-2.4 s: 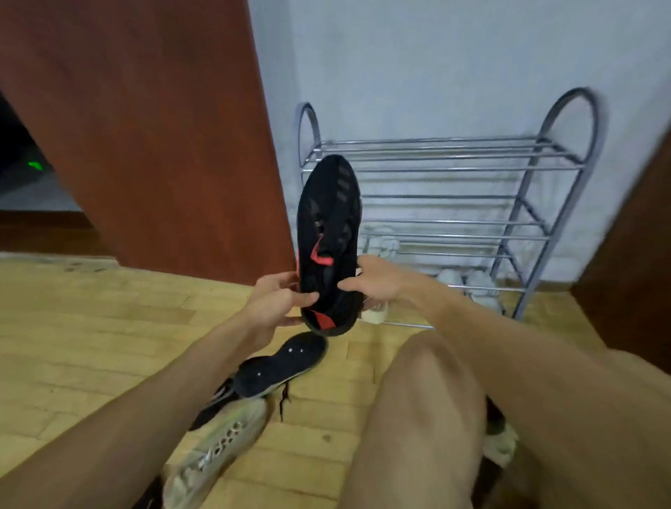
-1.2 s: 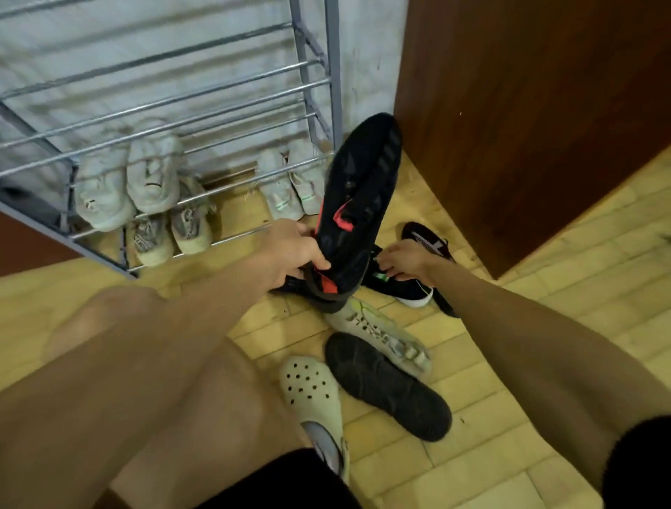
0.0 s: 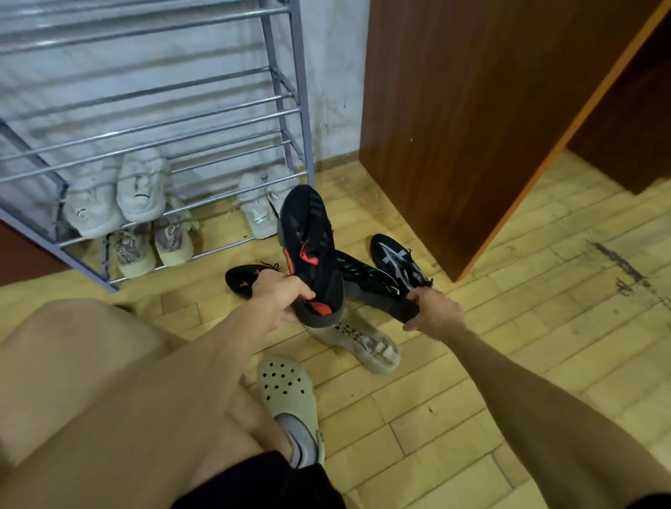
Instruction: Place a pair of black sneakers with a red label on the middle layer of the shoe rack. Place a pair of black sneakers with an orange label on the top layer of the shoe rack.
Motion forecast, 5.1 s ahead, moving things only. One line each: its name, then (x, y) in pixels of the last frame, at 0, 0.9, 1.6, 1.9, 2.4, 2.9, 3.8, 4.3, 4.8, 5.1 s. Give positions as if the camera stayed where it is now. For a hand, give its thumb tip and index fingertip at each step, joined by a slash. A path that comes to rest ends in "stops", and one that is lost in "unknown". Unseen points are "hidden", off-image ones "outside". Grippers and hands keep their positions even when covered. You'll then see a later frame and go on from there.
black sneaker with red accents: (310, 255) (306, 268) (255, 218) (225, 190) (227, 156) stops
black sneaker with red accents: (375, 297) (364, 328) (320, 227) (281, 179) (264, 147) (270, 153) stops
black sneaker with orange marks: (252, 280) (252, 280) (252, 280) (252, 280) (252, 280) (252, 280) (252, 280) (270, 277) (267, 249) (236, 187)
left hand: (314, 298)/(309, 288) (309, 301)/(300, 292) (262, 244)/(254, 241) (228, 210)/(219, 210) (227, 168)/(223, 170) (246, 184)/(238, 188) (313, 269)/(318, 271) (275, 275)/(276, 282) (283, 266)/(274, 270) (266, 228)/(265, 220)
right hand: (409, 326)/(406, 305) (384, 350)/(391, 342) (345, 255)/(346, 250) (295, 203)/(301, 201) (279, 162)/(280, 162) (306, 192)/(307, 189) (345, 282)/(352, 285) (297, 293)/(308, 288) (296, 268)/(302, 264) (275, 222)/(283, 217)

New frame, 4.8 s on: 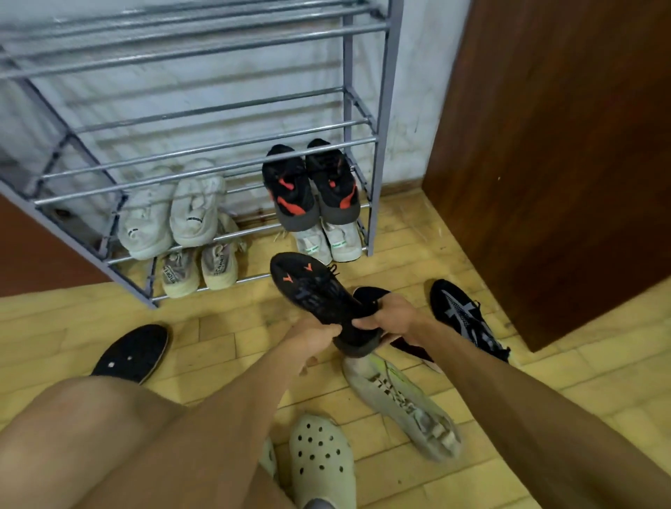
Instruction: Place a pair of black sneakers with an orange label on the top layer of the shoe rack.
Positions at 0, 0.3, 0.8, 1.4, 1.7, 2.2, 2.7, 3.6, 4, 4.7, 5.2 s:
black sneaker with orange marks: (323, 301) (305, 238) outside outside outside (72, 390) (85, 407) outside outside outside (127, 224)
black sneaker with orange marks: hidden hidden hidden hidden outside outside outside outside outside outside (31, 251)
left hand: (340, 324)/(327, 323) (332, 289)/(329, 276) outside outside outside (22, 461)/(26, 466) outside/(0, 508) outside outside outside (8, 308)/(17, 305)
right hand: (352, 325)/(358, 316) (344, 284)/(354, 278) (60, 88)/(104, 78) outside (9, 448)/(33, 418) (99, 420)/(110, 402) (102, 439)/(116, 422) outside outside outside/(0, 463) (150, 269)/(145, 261)

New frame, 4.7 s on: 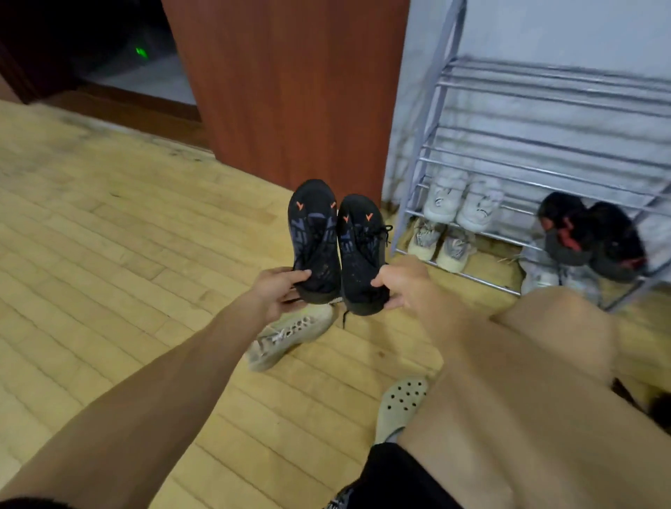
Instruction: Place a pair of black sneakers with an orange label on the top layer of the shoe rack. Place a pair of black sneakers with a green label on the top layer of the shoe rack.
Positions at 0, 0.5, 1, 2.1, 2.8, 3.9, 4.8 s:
black sneaker with orange marks: (363, 254) (508, 196) (526, 142) (513, 154) stops
black sneaker with orange marks: (315, 241) (450, 183) (483, 130) (469, 145) stops
black sneaker with green marks: (345, 282) (345, 282) (345, 282) (345, 282) (352, 281) (382, 322) (393, 255)
left hand: (311, 274)/(306, 274) (441, 206)/(430, 207) (476, 140)/(466, 139) (374, 240)/(372, 246) (323, 285)/(313, 289) (369, 330)/(356, 317) (387, 277)/(383, 271)
right hand: (371, 285)/(381, 276) (522, 225)/(533, 219) (536, 154)/(547, 148) (417, 236)/(414, 241) (392, 296)/(386, 299) (408, 318)/(402, 319) (401, 265)/(411, 258)

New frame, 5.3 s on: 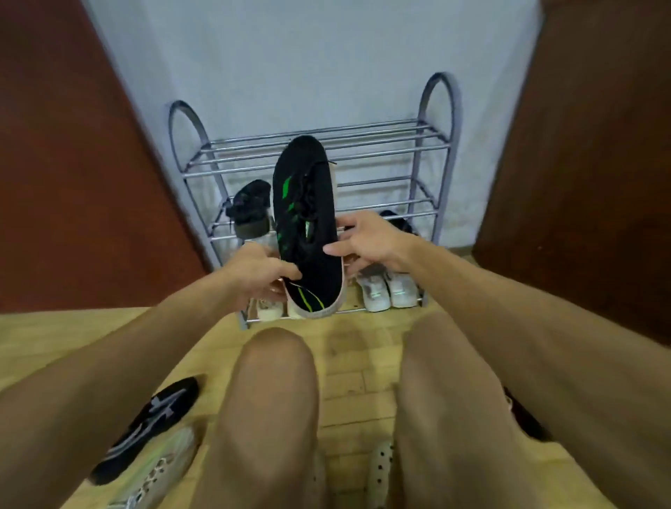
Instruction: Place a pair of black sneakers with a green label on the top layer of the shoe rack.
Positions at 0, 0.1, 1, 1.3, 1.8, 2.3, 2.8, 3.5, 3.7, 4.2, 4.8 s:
black sneaker with green marks: (308, 226) (352, 220) (460, 298) (446, 299) (436, 302) (421, 276) (372, 221) (361, 197) stops
black sneaker with green marks: (460, 371) (460, 371) (460, 371) (462, 392) (463, 398) (462, 330) (423, 238) (398, 195) (400, 199) (394, 188) (394, 188)
left hand: (299, 277)/(299, 267) (341, 273)/(342, 260) (448, 328)/(448, 320) (437, 325)/(436, 315) (431, 329)/(423, 319) (425, 305)/(418, 299) (363, 241)/(361, 234) (356, 203)/(353, 203) (356, 198)/(351, 209) (406, 222)/(402, 225) (508, 381)/(506, 385)
right hand: (326, 252)/(320, 231) (370, 243)/(362, 231) (510, 382)/(520, 386) (489, 390)/(498, 380) (488, 408)/(495, 399) (493, 354)/(489, 337) (449, 262)/(449, 249) (407, 201)/(411, 200) (411, 202)/(415, 202) (443, 230)/(439, 230) (542, 379)/(549, 387)

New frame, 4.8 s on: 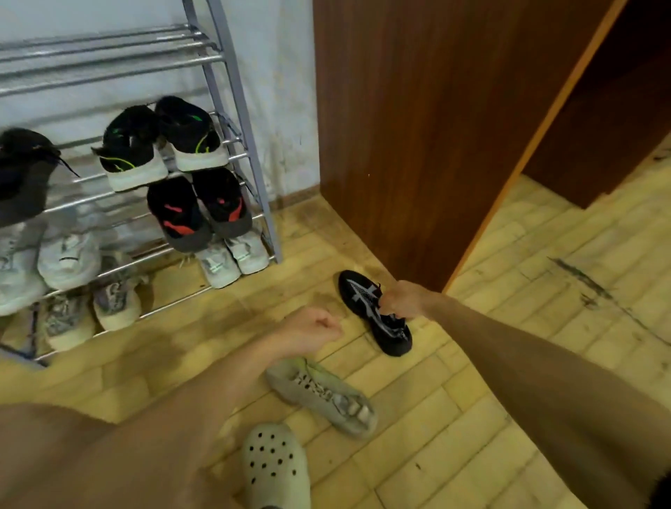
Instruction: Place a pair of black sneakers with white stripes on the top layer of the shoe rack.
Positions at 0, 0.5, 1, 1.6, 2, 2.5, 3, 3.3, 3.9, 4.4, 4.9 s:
black sneaker with white stripes: (374, 312) (377, 318) (362, 333) (237, 216) (12, 122) outside outside (60, 450) (57, 463) outside outside
left hand: (344, 331)/(345, 335) (315, 351)/(315, 351) (321, 336)/(322, 337) (230, 259)/(219, 256) outside outside outside outside outside outside outside
right hand: (381, 310)/(388, 315) (382, 328)/(405, 324) (356, 353)/(358, 350) (239, 265)/(237, 247) outside outside outside (8, 498)/(18, 491) outside/(19, 505) outside outside

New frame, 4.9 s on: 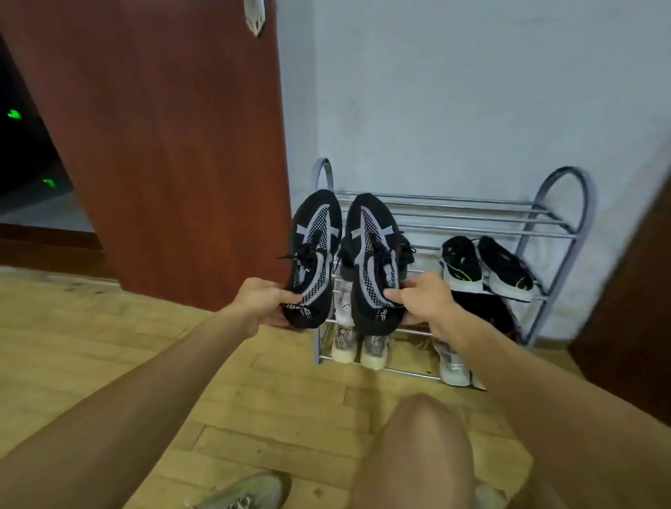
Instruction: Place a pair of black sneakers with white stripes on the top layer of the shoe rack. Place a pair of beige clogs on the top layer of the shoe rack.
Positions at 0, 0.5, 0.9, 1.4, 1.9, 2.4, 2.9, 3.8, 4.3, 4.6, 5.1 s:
black sneaker with white stripes: (373, 263) (415, 203) (398, 203) (394, 204) (395, 205) (395, 205) (395, 205) (395, 205) (395, 205) (395, 205) hidden
black sneaker with white stripes: (312, 258) (362, 194) (358, 198) (357, 200) (356, 203) (356, 203) (356, 203) (356, 203) (356, 203) (356, 203) hidden
beige lace-up sneaker: (241, 494) (241, 494) (241, 494) (241, 494) (241, 494) (241, 494) outside (307, 324) (458, 285) (547, 359) (542, 466)
left hand: (304, 301)/(300, 297) (355, 214)/(350, 210) (354, 196)/(350, 198) (349, 200)/(342, 205) (309, 314)/(307, 316) (232, 481)/(229, 475) outside (300, 368)/(293, 364) (453, 327)/(445, 327) (549, 398)/(539, 398) (550, 506)/(530, 494)
right hand: (383, 295)/(383, 292) (422, 209)/(427, 213) (402, 196)/(409, 204) (403, 208)/(405, 214) (346, 306)/(349, 309) (280, 440)/(287, 431) (293, 466)/(291, 455) (307, 355)/(316, 358) (489, 315)/(479, 322) (608, 430)/(599, 431) outside

